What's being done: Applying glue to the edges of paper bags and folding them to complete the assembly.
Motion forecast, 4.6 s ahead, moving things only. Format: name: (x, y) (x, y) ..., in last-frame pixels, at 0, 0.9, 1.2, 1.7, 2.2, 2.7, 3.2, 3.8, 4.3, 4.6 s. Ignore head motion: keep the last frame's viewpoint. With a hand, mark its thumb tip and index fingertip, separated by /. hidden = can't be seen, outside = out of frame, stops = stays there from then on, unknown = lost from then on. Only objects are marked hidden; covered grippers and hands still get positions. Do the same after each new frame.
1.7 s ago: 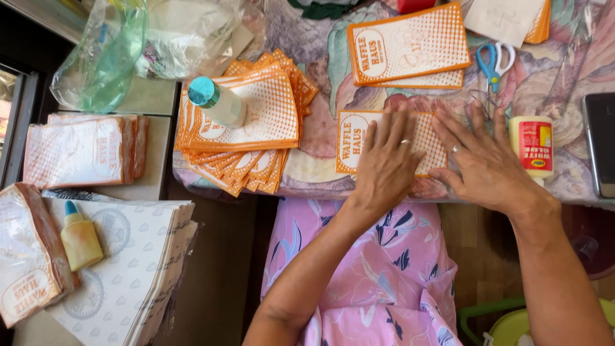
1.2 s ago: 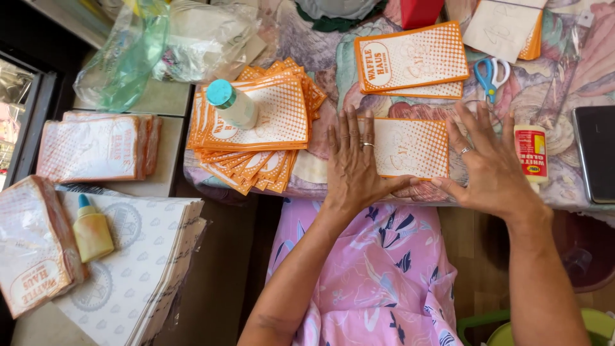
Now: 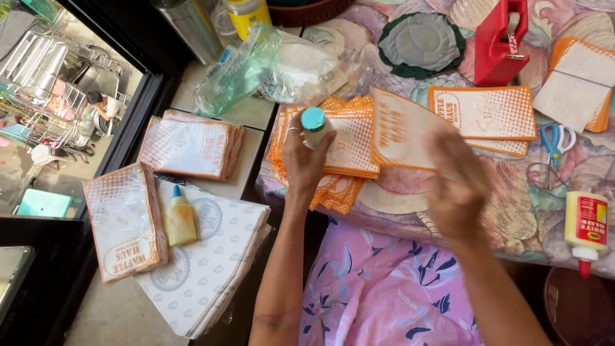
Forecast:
orange and white Waffle Haus paper bag: (413, 133) (334, 144) stops
orange and white Waffle Haus paper bag: (482, 113) (477, 121) (464, 173) (462, 179) (460, 180) (461, 178) (451, 176) (452, 158) stops
white glue bottle with red label and nozzle: (586, 225) (586, 225) (586, 225) (586, 225) (586, 225) (586, 225) (583, 228) (568, 188) (571, 169) (569, 203)
left hand: (335, 133)/(302, 111) (383, 152)/(369, 143) (456, 192)/(465, 174) (446, 190)/(446, 191) (499, 244)/(502, 236) (463, 199)/(457, 197) (481, 191)/(486, 158) (488, 204)/(486, 158) stops
right hand: (448, 156)/(425, 137) (513, 152)/(497, 148) (503, 206)/(484, 197) (542, 221)/(523, 212) (520, 205)/(493, 172) (549, 210)/(534, 182) (578, 229)/(608, 224) (551, 195)/(585, 191) (550, 174)/(583, 170) (554, 210)/(573, 208)

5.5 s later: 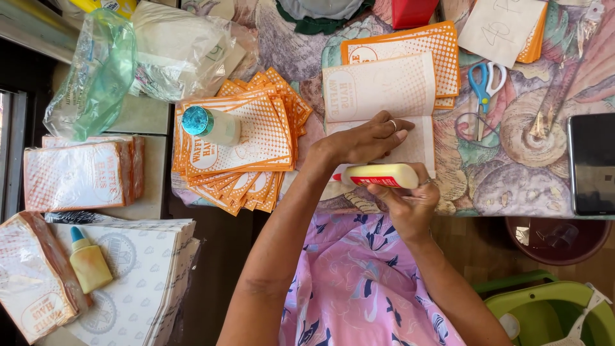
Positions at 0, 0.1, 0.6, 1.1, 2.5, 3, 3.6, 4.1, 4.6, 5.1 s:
orange and white Waffle Haus paper bag: (379, 119) (378, 118) (378, 116) (385, 145) (381, 147) stops
white glue bottle with red label and nozzle: (380, 176) (378, 173) (526, 164) (520, 159) stops
left hand: (406, 129)/(412, 128) (403, 127)/(408, 128) (405, 110)/(377, 48) (377, 182)/(372, 158) (346, 185)/(346, 150) (339, 172)/(346, 151) (340, 171)/(345, 150) (342, 173)/(345, 152) (360, 172)/(365, 166) (408, 149)/(412, 131)
right hand: (369, 187)/(392, 173) (367, 188)/(391, 171) (527, 156)/(562, 149) (487, 156)/(494, 155) (422, 175)/(419, 163) (423, 173)/(418, 165) (434, 164)/(420, 158) (427, 172)/(421, 160) (413, 173)/(413, 151) (425, 171)/(424, 118)

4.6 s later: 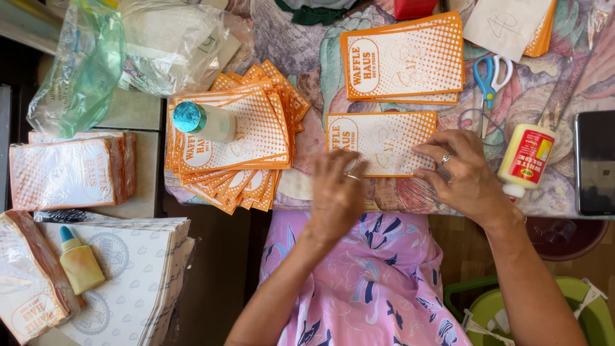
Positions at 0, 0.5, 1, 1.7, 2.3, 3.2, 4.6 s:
orange and white Waffle Haus paper bag: (381, 144) (381, 144) (379, 144) (349, 197) (235, 125) (243, 132) (243, 132)
orange and white Waffle Haus paper bag: (403, 58) (403, 58) (403, 58) (403, 58) (403, 58) (390, 134) (386, 140)
left hand: (360, 171)/(366, 165) (410, 147)/(414, 128) (326, 147)/(315, 114) (223, 123)/(150, 113) (219, 129)/(142, 119) (381, 164)/(380, 162) (346, 220)/(354, 226)
right hand: (415, 172)/(415, 149) (427, 170)/(428, 114) (418, 176)/(427, 112) (360, 217)/(340, 207) (247, 165)/(238, 135) (426, 168)/(422, 151) (471, 164)/(446, 118)

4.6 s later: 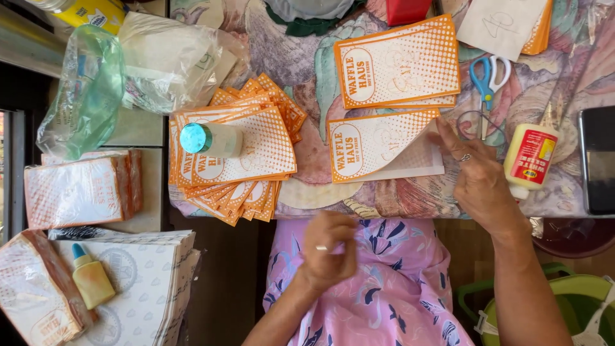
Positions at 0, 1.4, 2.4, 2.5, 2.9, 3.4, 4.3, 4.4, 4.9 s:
orange and white Waffle Haus paper bag: (383, 147) (381, 114) (381, 117) (381, 118) (383, 137) (380, 149) stops
left hand: (344, 229)/(352, 236) (407, 148)/(414, 119) (401, 148)/(414, 137) (400, 154)/(420, 150) (303, 157)/(303, 158) (318, 167)/(314, 157) (323, 187)/(318, 173) stops
right hand: (471, 168)/(442, 124) (471, 169)/(474, 112) (437, 174)/(437, 162) (435, 173)/(437, 163) (442, 174)/(449, 163) (464, 168)/(465, 161) (396, 175)/(394, 164) (394, 174)/(391, 161) (394, 173)/(391, 159)

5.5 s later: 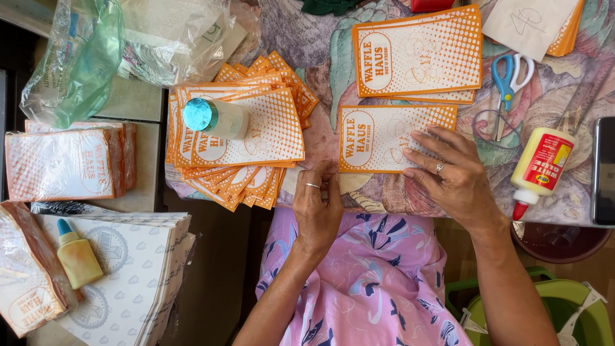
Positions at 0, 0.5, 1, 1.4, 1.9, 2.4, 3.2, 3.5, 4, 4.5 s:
left hand: (332, 175)/(331, 162) (339, 172)/(346, 170) (340, 170)/(345, 169) (337, 174)/(350, 170) (331, 184)/(350, 168) (334, 185)/(350, 170) (416, 146)/(423, 127) (404, 134)/(407, 116) (334, 135)/(335, 106) (413, 149)/(390, 107)
right hand: (406, 169)/(404, 152) (407, 168)/(404, 153) (406, 168)/(405, 153) (406, 168)/(404, 153) (435, 163)/(417, 139) (425, 162)/(421, 134) (427, 168)/(417, 130) (434, 173)/(417, 117) (414, 168)/(418, 112) (420, 170)/(419, 114)

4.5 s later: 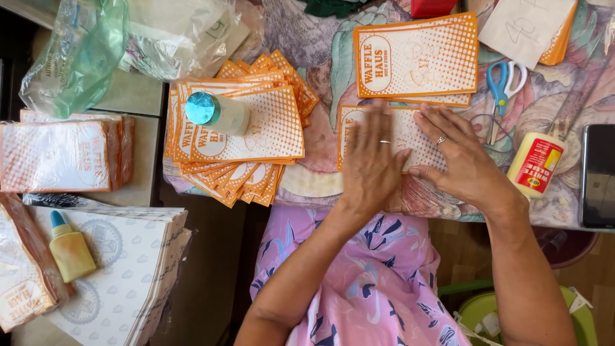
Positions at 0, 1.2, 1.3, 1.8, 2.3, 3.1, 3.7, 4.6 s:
orange and white Waffle Haus paper bag: (394, 139) (397, 138) (395, 138) (416, 156) (451, 119) (450, 121) (455, 125) (431, 149)
left hand: (410, 151)/(389, 109) (402, 165)/(401, 164) (400, 161)/(398, 162) (417, 146)/(414, 139) (363, 175)/(394, 163) (382, 178)/(391, 173) (370, 175)/(375, 175) (359, 212)/(362, 212)
right hand: (417, 171)/(417, 116) (492, 156)/(483, 134) (491, 150)/(482, 131) (462, 150)/(459, 147) (504, 167)/(591, 157) (408, 182)/(411, 173) (403, 182)/(407, 181) (401, 209)/(391, 211)

